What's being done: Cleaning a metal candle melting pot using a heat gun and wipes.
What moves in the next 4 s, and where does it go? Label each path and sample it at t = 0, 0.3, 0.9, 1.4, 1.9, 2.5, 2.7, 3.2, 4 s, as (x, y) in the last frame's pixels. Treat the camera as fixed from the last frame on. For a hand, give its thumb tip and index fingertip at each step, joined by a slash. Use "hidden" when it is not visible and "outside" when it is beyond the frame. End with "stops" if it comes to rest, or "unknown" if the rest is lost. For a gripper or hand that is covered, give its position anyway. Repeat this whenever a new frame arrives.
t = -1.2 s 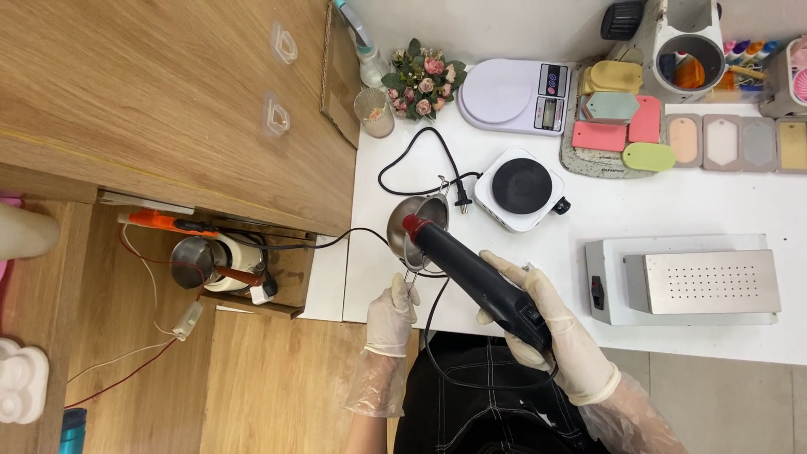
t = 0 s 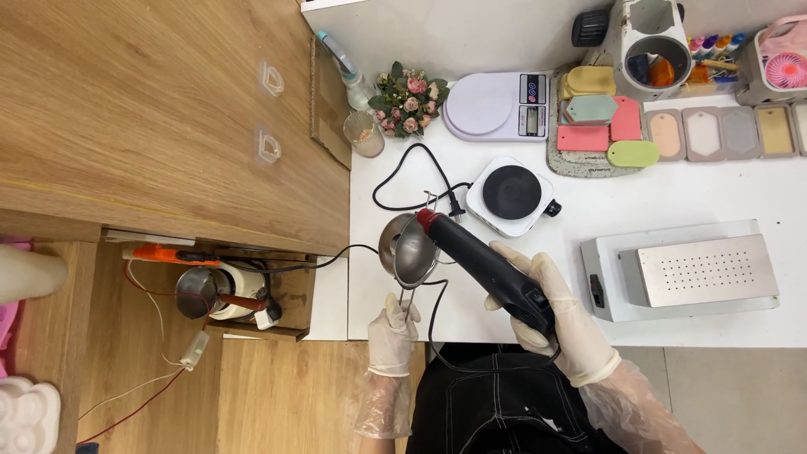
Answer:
black heat gun with red nozzle: (487, 269) (494, 266) (481, 271) (488, 265) (495, 268) (501, 287) (488, 263) (477, 267) (495, 271)
steel melting pot with wire handle: (410, 250) (409, 249) (410, 248) (406, 248) (405, 248) (400, 246) (408, 248) (403, 247) (381, 246)
left hand: (390, 293)/(414, 322) (387, 295)/(415, 323) (388, 294)/(416, 322) (384, 293)/(413, 321) (383, 295)/(411, 323) (375, 294)/(410, 321) (380, 294)/(413, 324) (377, 291)/(410, 322) (363, 293)/(403, 317)
right hand: (542, 254)/(495, 248) (550, 248)/(498, 246) (539, 255)/(487, 251) (541, 251)/(490, 243) (540, 247)/(499, 242) (526, 281)/(501, 259) (529, 268)/(491, 236) (516, 272)/(484, 243) (522, 294)/(502, 263)

